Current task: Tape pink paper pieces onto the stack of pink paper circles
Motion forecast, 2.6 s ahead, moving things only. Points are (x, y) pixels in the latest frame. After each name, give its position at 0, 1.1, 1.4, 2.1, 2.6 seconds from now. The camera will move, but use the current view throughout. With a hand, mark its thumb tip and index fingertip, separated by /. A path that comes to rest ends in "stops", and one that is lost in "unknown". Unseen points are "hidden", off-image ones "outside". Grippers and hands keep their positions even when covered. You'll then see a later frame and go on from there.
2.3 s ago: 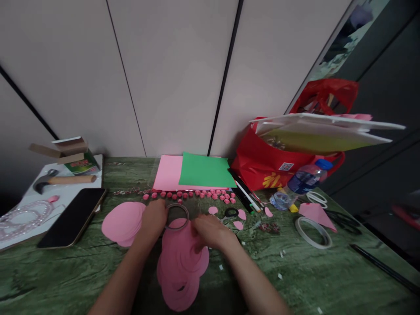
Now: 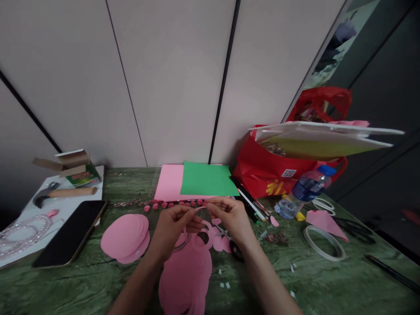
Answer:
pink spiral-cut paper strip: (199, 227) (203, 239) (202, 265) (193, 248) (193, 245)
left hand: (199, 211)/(199, 214) (202, 215)/(200, 231) (202, 217)/(201, 230) (196, 214)/(195, 218) (201, 218)/(199, 221)
right hand: (207, 205)/(206, 204) (235, 208)/(233, 214) (212, 213)/(207, 218) (206, 213)/(198, 209) (200, 222)/(199, 214)

